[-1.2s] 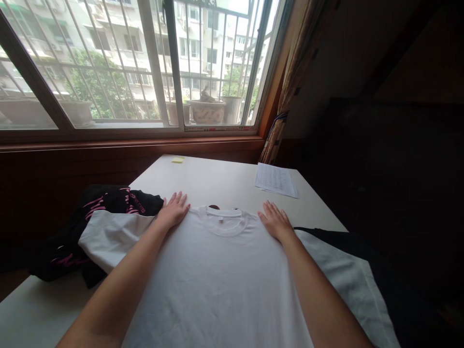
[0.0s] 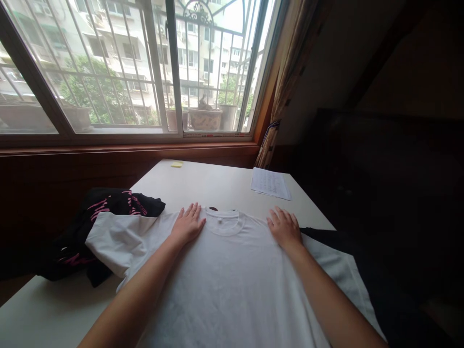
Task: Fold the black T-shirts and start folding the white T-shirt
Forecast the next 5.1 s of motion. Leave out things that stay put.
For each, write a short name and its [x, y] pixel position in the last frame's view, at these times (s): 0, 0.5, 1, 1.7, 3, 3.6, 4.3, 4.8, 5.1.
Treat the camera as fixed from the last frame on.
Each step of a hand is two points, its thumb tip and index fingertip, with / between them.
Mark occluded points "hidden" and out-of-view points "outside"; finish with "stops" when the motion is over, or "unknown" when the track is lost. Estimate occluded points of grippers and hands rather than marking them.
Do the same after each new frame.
white T-shirt: [219, 295] [219, 296] [219, 297] [218, 299] [213, 302] [211, 302] [209, 294] [209, 290] [209, 288]
right hand: [270, 218]/[271, 210] [344, 266]/[363, 268] [359, 260]/[363, 263] [291, 259]/[286, 247] [332, 325]/[326, 321] [327, 318]/[315, 299] [307, 303]/[276, 275] [351, 280]/[349, 282] [348, 283]/[351, 280]

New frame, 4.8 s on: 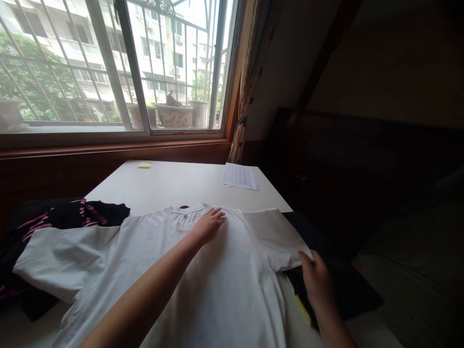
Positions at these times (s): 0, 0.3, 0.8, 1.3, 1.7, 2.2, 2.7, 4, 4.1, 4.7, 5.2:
left hand: [219, 224]/[228, 221] [241, 229]/[247, 222] [245, 226]/[247, 216] [245, 228]/[249, 221] [245, 228]/[247, 217] [238, 224]/[243, 218] [233, 210]/[231, 207] [252, 236]/[254, 224] [251, 234]/[251, 221] [233, 219]/[236, 207] [232, 216]/[235, 203]
right hand: [300, 250]/[300, 252] [299, 253]/[302, 251] [304, 251]/[307, 252] [289, 228]/[295, 224] [293, 218]/[300, 208] [260, 220]/[255, 209] [272, 271]/[265, 262] [274, 275]/[266, 270] [273, 276]/[266, 274] stops

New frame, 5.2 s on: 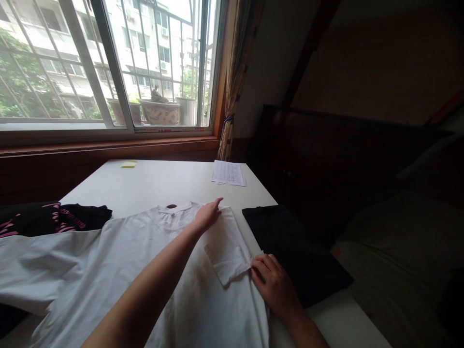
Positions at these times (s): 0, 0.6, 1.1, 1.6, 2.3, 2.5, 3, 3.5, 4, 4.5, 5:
white T-shirt: [167, 286] [167, 288] [166, 292] [166, 290] [164, 294] [162, 299] [163, 306] [163, 309] [166, 310] [173, 301] [181, 274]
left hand: [219, 212]/[222, 199] [212, 227]/[212, 204] [202, 227]/[203, 211] [193, 226]/[200, 215] [237, 250]/[240, 231] [237, 250]/[240, 232] [235, 247]/[240, 234] [232, 240]/[238, 233] [146, 259]/[152, 242] [154, 237]/[158, 221] [163, 214]/[164, 203]
right hand: [255, 268]/[251, 269] [257, 270]/[246, 265] [232, 282]/[230, 284] [232, 281]/[229, 286] [260, 293]/[258, 280] [263, 300]/[263, 283] [265, 341]/[266, 293] [271, 343]/[277, 301] [253, 287]/[245, 269] [213, 235]/[215, 220] [213, 215]/[215, 204]

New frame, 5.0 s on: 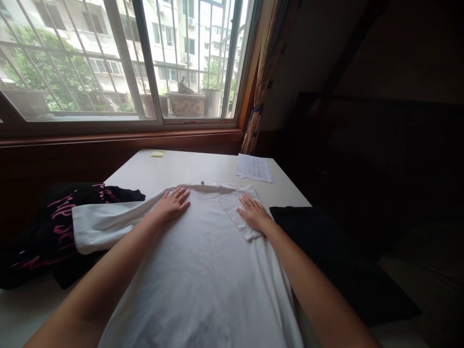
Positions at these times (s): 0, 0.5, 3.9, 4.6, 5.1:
white T-shirt: [204, 263] [206, 250] [204, 276] stops
right hand: [238, 209]/[240, 198] [237, 199]/[239, 190] unknown

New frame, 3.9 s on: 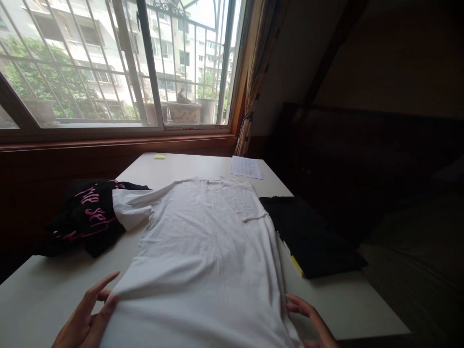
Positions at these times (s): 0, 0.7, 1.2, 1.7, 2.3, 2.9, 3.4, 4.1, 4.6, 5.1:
white T-shirt: [207, 249] [208, 251] [206, 250] [210, 248] [210, 245] [211, 244] [209, 241] [204, 222] [205, 222] [204, 228]

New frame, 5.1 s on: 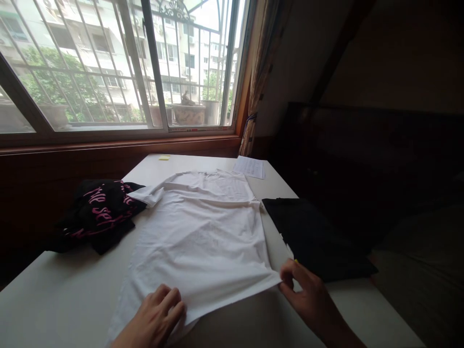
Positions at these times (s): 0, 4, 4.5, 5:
white T-shirt: [204, 228] [204, 242] [204, 242] [205, 238]
right hand: [284, 280]/[284, 284] [302, 290]/[299, 289] [250, 241]/[250, 227] [248, 227]/[253, 217]

